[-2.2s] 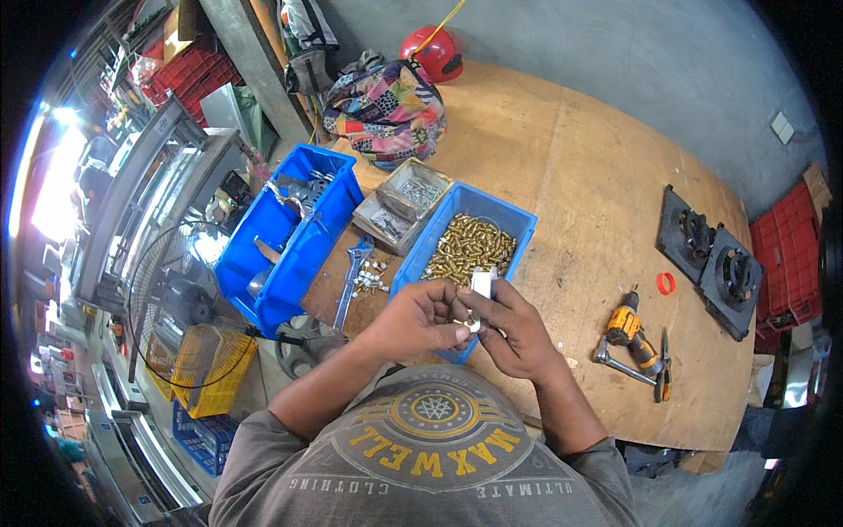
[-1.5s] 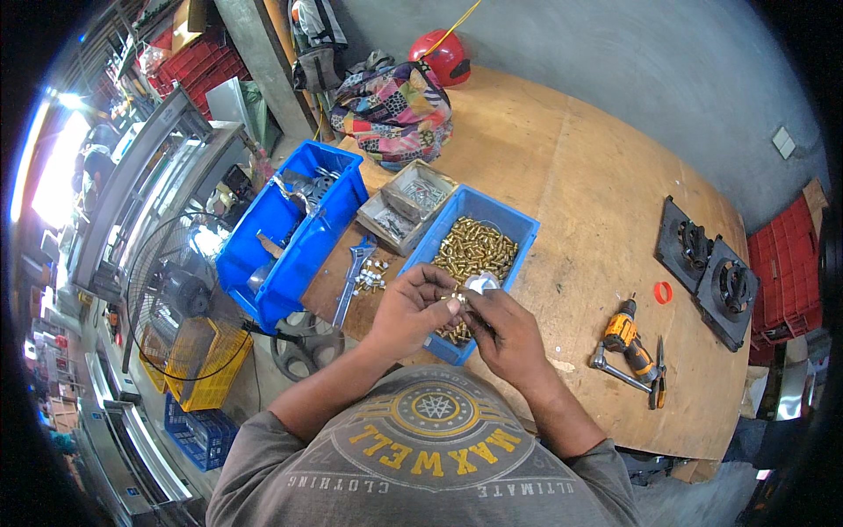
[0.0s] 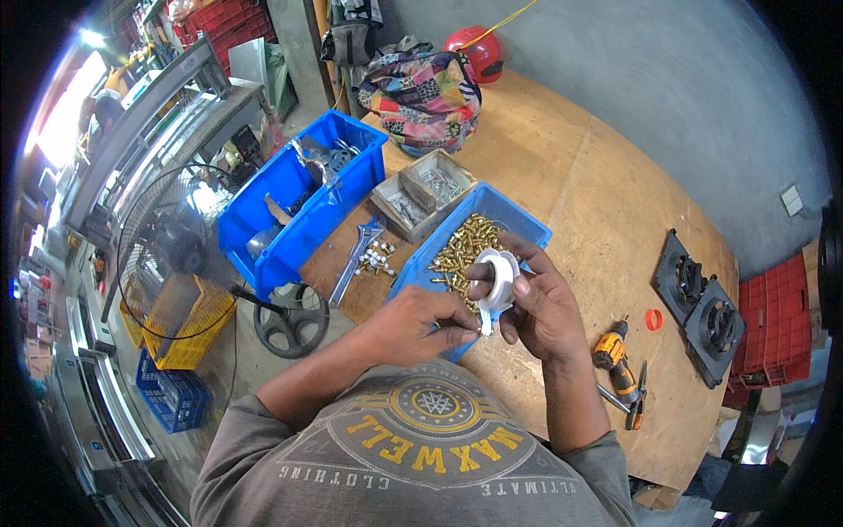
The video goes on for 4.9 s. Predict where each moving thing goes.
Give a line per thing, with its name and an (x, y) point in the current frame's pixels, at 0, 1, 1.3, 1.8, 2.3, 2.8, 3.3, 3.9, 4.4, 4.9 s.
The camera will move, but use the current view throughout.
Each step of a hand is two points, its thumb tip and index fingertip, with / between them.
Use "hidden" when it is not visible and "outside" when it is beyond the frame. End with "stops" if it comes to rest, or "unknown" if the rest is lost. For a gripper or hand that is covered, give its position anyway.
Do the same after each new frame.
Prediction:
white thread seal tape roll: (497, 278) (469, 318) (469, 322) (478, 282) (472, 325) (476, 282) (455, 305) (441, 303) (447, 318) (460, 309)
small brass fitting: (478, 328) (445, 276) (454, 278) (468, 331) (454, 297) (486, 325) (449, 289) (426, 282) (433, 299) (434, 326)
left hand: (469, 340)/(468, 330) (433, 271)/(429, 272) (452, 286)/(443, 280) (462, 338)/(456, 329) (450, 308)/(441, 298) (469, 345)/(470, 334) (435, 305)/(427, 293) (424, 295)/(416, 287) (428, 309)/(427, 296) (429, 331)/(440, 311)
right hand: (521, 279)/(499, 238) (466, 340)/(475, 286) (468, 345)/(487, 277) (487, 282)/(481, 244) (482, 336)/(495, 270) (497, 269)/(490, 227) (455, 302)/(447, 290) (440, 315)/(431, 303) (444, 327)/(436, 313) (435, 350)/(437, 333)

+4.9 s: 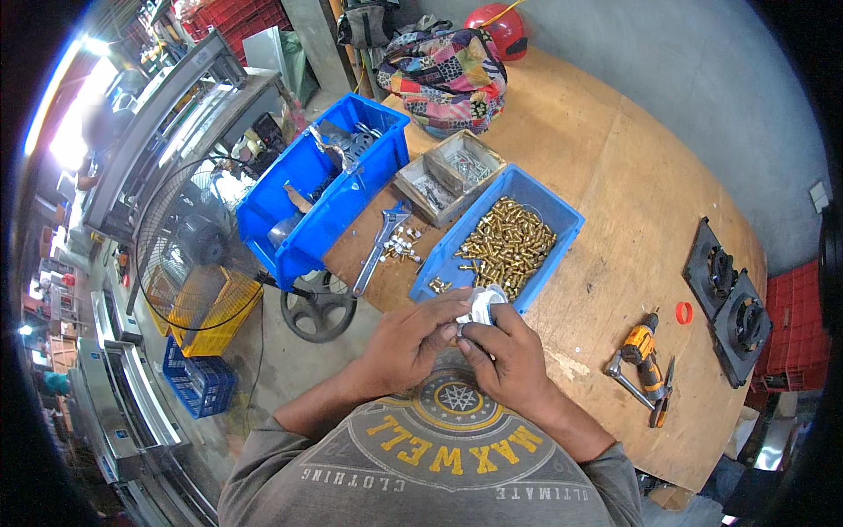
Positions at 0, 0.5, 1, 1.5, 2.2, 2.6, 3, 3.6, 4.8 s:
white thread seal tape roll: (486, 304) (486, 302) (455, 289) (479, 275) (533, 298) (527, 291) (501, 284) (516, 290) (521, 294)
small brass fitting: (460, 320) (452, 321) (431, 304) (410, 289) (386, 270) stops
small brass fitting: hidden hidden hidden hidden hidden (468, 292) (480, 305) (494, 316) (484, 321)
left hand: (453, 328)/(465, 307) (444, 333)/(458, 301) (429, 315)/(426, 296) (386, 252)/(383, 236) (457, 286)/(460, 281) (469, 303)/(476, 273) (486, 325)/(489, 275) (490, 314)/(493, 285) (488, 340)/(492, 305)
right hand: (459, 348)/(461, 329) (458, 352)/(455, 335) (439, 319)/(443, 311) (465, 298)/(466, 293) (516, 314)/(520, 312) (507, 308)/(510, 306) (484, 309)/(480, 306) (488, 333)/(490, 306) (485, 345)/(487, 312)

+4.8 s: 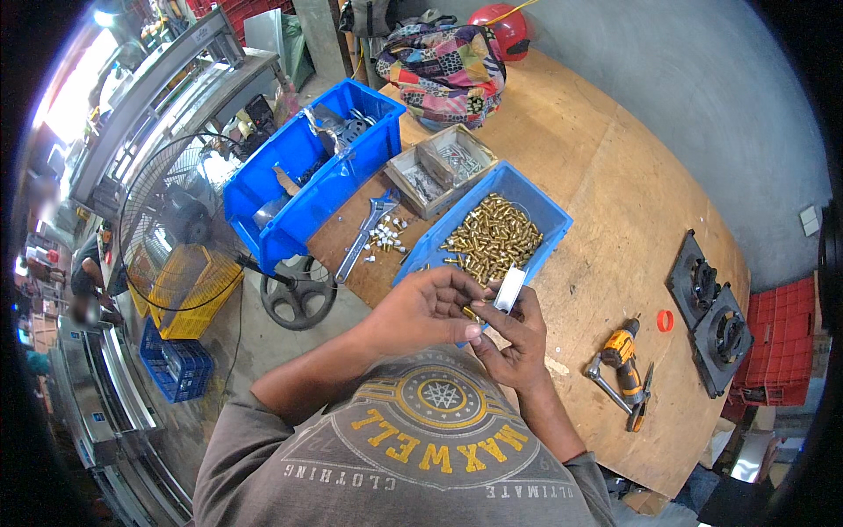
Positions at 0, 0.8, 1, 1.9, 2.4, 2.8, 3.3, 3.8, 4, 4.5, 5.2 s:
white thread seal tape roll: (508, 289) (517, 289) (512, 288) (486, 308) (504, 281) (504, 282) (507, 283) (509, 287) (508, 290) (488, 294) (484, 312)
small brass fitting: (470, 314) (473, 318) (470, 307) (454, 273) (460, 305) (473, 314) (480, 318) (480, 324) (478, 326) (466, 310) (470, 286)
left hand: (473, 332)/(479, 297) (469, 333)/(471, 302) (475, 321)/(483, 301) (463, 277)/(457, 262) (448, 293)/(444, 297) (470, 297)/(468, 302) (474, 311)/(474, 298) (478, 316)/(477, 295) (480, 326)/(479, 295) (466, 320)/(467, 293) (464, 286)/(460, 275)
right hand: (469, 338)/(473, 304) (483, 326)/(481, 307) (480, 323)/(477, 306) (459, 347)/(460, 334) (476, 314)/(474, 300) (474, 319)/(472, 303) (477, 326)/(477, 302) (481, 339)/(478, 306) (479, 342)/(477, 309) (474, 335)/(482, 288) (476, 340)/(493, 275)

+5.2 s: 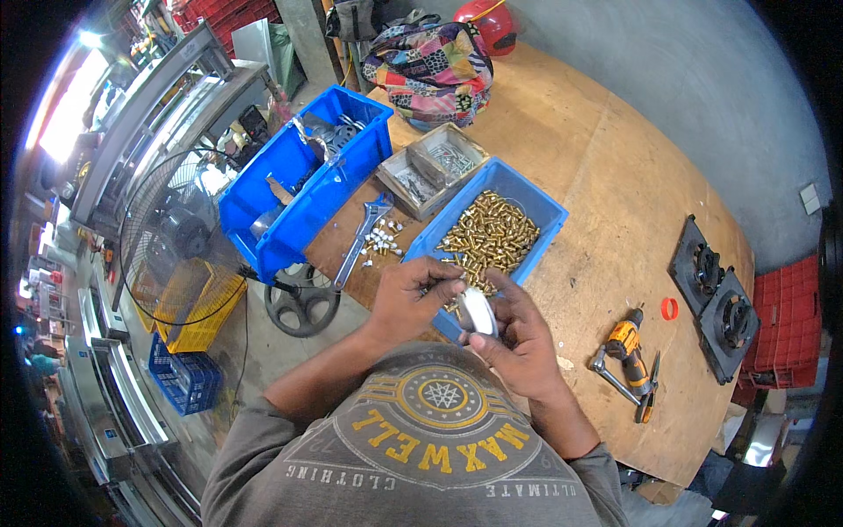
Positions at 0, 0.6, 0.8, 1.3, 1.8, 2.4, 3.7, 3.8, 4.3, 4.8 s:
white thread seal tape roll: (478, 312) (488, 262) (467, 280) (476, 321) (478, 270) (467, 323) (462, 275) (457, 280) (462, 295) (457, 291)
small brass fitting: (464, 286) (471, 316) (459, 306) (463, 288) (468, 326) (449, 277) (449, 298) (439, 289) (450, 297) (437, 296)
left hand: (457, 286)/(454, 275) (473, 329)/(455, 307) (461, 317)/(444, 295) (455, 304)/(450, 295) (463, 339)/(455, 326) (449, 292)/(439, 283) (436, 301)/(431, 295) (429, 294)/(423, 289) (446, 308)/(435, 296) (436, 296)/(442, 284)
right hand: (470, 340)/(486, 274) (515, 258)/(495, 214) (495, 282)/(480, 238) (520, 348)/(510, 253) (531, 249)/(501, 209) (464, 347)/(490, 265) (448, 312)/(444, 274) (447, 314)/(441, 281) (453, 314)/(454, 304) (445, 306)/(450, 306)

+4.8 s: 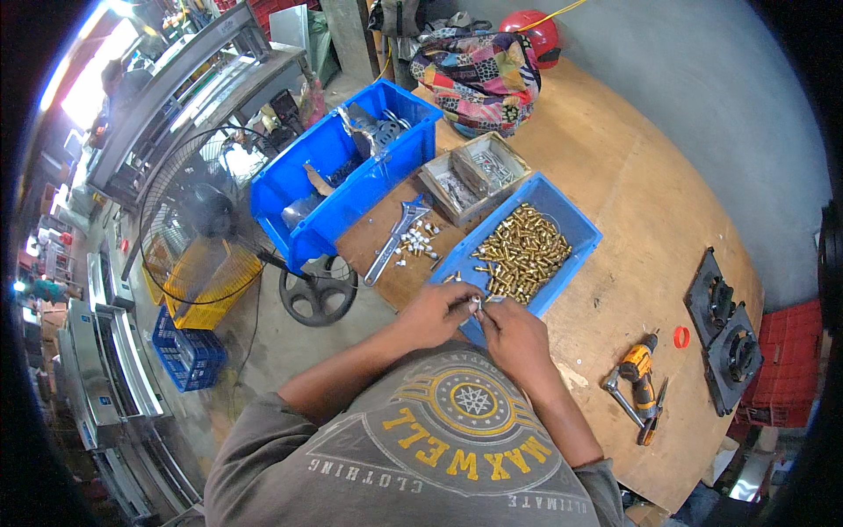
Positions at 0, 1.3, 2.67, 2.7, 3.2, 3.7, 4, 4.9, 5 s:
white thread seal tape roll: (494, 302) (545, 273) (503, 245) (503, 245) (506, 243) (506, 239) (514, 232) (477, 256) (476, 260)
small brass fitting: hidden hidden (492, 278) (492, 278) (488, 282) (480, 267) (475, 267) (473, 227) (475, 225)
left hand: (473, 305)/(479, 293) (467, 306)/(467, 304) (484, 268)/(490, 261) (483, 268)/(490, 262) (484, 275)/(493, 257) (476, 275)/(487, 249) (469, 275)/(478, 267) (469, 238)/(465, 227) (471, 237)/(467, 226)
right hand: (481, 315)/(485, 315) (529, 279)/(533, 273) (477, 283)/(486, 256) (477, 284)/(485, 257) (479, 280)/(483, 250) (478, 287)/(485, 242) (487, 278)/(492, 240) (468, 269)/(483, 247) (466, 270)/(492, 240)

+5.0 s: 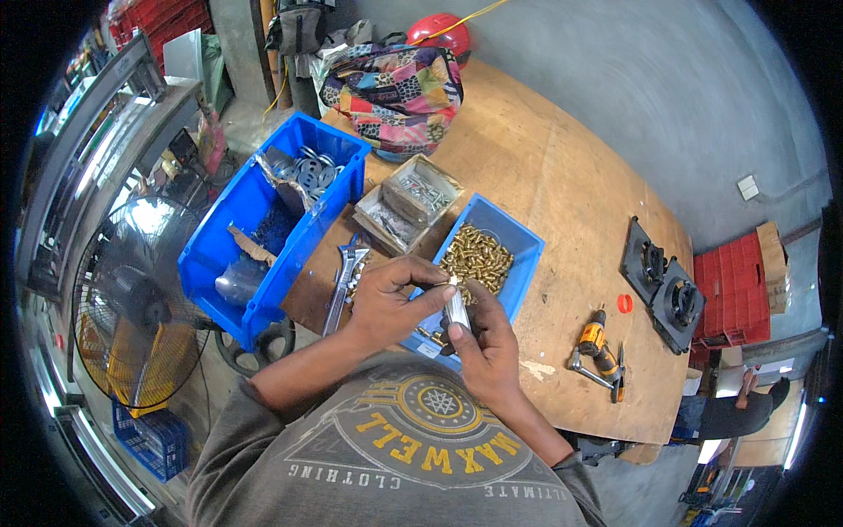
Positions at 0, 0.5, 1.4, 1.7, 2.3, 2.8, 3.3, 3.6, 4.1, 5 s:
white thread seal tape roll: (456, 312) (493, 313) (444, 316) (466, 324) (452, 279) (450, 313) (456, 269) (427, 297) (450, 301) (429, 266)
small brass fitting: (449, 281) (446, 282) (441, 283) (445, 289) (450, 308) (431, 279) (443, 305) (418, 277) (437, 310) (408, 265)
left hand: (448, 294)/(441, 283) (453, 318)/(455, 313) (437, 299)/(431, 285) (437, 301)/(436, 289) (445, 319)/(439, 307) (425, 290)/(422, 280) (436, 316)/(430, 306) (416, 292)/(410, 281) (430, 318)/(443, 287) (407, 269)/(410, 256)
right hand: (451, 326)/(464, 289) (490, 338)/(503, 276) (437, 342)/(455, 270) (468, 364)/(480, 269) (470, 290)/(465, 225) (477, 343)/(471, 259) (476, 285)/(457, 231) (428, 317)/(420, 305) (436, 339)/(436, 327) (413, 281)/(421, 283)

